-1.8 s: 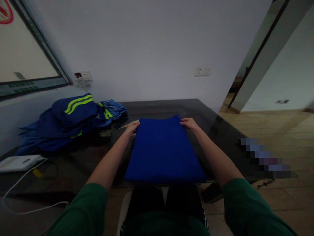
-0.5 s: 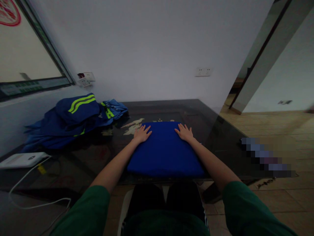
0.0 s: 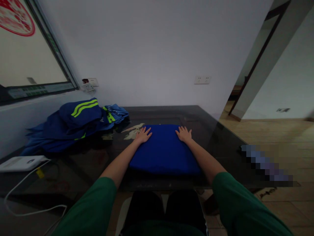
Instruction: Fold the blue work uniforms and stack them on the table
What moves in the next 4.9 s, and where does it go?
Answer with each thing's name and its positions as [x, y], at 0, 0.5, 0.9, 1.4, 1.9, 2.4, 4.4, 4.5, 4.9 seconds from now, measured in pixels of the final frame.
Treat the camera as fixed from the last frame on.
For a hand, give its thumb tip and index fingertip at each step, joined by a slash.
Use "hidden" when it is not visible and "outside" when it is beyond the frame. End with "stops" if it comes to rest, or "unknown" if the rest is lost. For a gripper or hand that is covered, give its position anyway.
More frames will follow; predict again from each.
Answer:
folded blue work uniform: [164, 149] [163, 147] [163, 147] [163, 147] [163, 148] [163, 148] [163, 148] [163, 149] [172, 142]
left hand: [152, 133]/[150, 128] [137, 145]/[138, 139] [133, 165]/[127, 149] [134, 164]/[135, 158] [143, 155]/[145, 150] [158, 161]/[160, 151] [141, 148]/[142, 142] [141, 148]/[141, 143] [155, 144]/[153, 139]
right hand: [176, 130]/[179, 127] [190, 146]/[187, 139] [196, 166]/[194, 157] [192, 163]/[191, 157] [188, 156]/[184, 151] [167, 161]/[170, 151] [186, 155]/[187, 152] [186, 154]/[186, 150] [197, 144]/[193, 136]

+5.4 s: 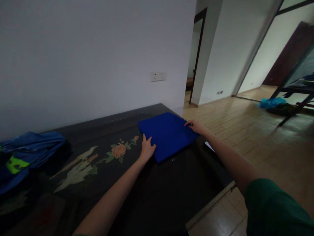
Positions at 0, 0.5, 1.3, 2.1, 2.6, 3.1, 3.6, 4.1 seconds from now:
folded blue work uniform: [168, 134] [172, 128] stops
left hand: [153, 144]/[151, 137] [161, 138]/[158, 132] [177, 149]/[178, 140] [160, 159]/[164, 154] [34, 213]/[50, 200] outside outside outside
right hand: [188, 126]/[183, 126] [193, 124]/[189, 124] [178, 130]/[179, 125] [173, 133]/[173, 128] [175, 134]/[176, 129] [143, 176]/[142, 173] [139, 196]/[136, 198] [137, 197]/[134, 194]

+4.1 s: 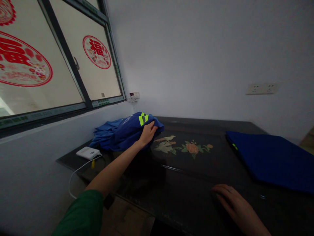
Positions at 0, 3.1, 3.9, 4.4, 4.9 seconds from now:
blue short-sleeved work shirt with neon stripes: [135, 131] [199, 209] [208, 207] [188, 223] [183, 206]
left hand: [156, 125]/[156, 130] [143, 208]/[145, 212] [176, 133]/[175, 136] [142, 122]/[144, 127] [165, 149]/[166, 149]
right hand: [217, 196]/[211, 191] [261, 175]/[252, 168] [293, 192]/[289, 184] [284, 144]/[275, 144] [222, 162]/[220, 160]

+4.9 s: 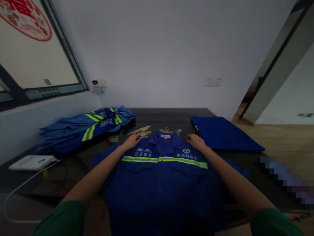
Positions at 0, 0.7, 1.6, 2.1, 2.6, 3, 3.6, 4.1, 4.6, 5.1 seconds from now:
blue short-sleeved work shirt with neon stripes: [159, 184] [160, 184] [162, 184] [147, 193] [155, 198] [165, 172] [161, 172] [163, 173] [160, 172] [160, 173]
left hand: [141, 139]/[142, 139] [147, 137]/[146, 137] [107, 63]/[96, 59] unknown
right hand: [188, 141]/[187, 140] [186, 136]/[185, 135] [254, 55]/[254, 58] [270, 78]/[265, 89] outside [187, 129]/[187, 126] [183, 132]/[180, 130] [150, 134]/[153, 133] [153, 132]/[154, 129] [154, 132]/[154, 129]

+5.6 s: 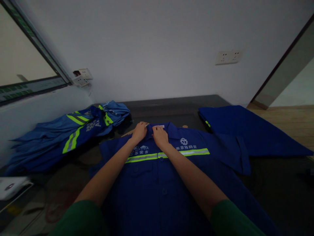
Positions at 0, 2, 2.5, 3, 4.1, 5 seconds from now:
blue short-sleeved work shirt with neon stripes: [163, 179] [168, 174] [166, 174] [166, 170] [164, 174] [165, 187]
left hand: [145, 128]/[148, 124] [111, 137]/[111, 138] [101, 147]/[103, 135] [119, 147]/[122, 141] [115, 154]/[114, 145] outside/[80, 233]
right hand: [153, 134]/[152, 130] [153, 131]/[154, 126] [151, 136]/[153, 129] [151, 134]/[153, 127] [240, 146]/[241, 139] outside

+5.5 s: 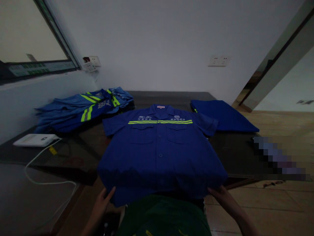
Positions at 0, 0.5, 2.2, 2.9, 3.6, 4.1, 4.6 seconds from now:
blue short-sleeved work shirt with neon stripes: [160, 147] [162, 149] [165, 152] [176, 151] stops
left hand: [117, 183]/[115, 183] [115, 185]/[115, 183] [122, 210]/[108, 205] [148, 207]/[156, 202] [136, 154]/[142, 153] [145, 109]/[146, 108] [147, 108]/[147, 108]
right hand: [207, 186]/[203, 179] [214, 185]/[212, 189] [137, 111]/[135, 110] [162, 117]/[160, 116] [153, 115]/[149, 111] unknown

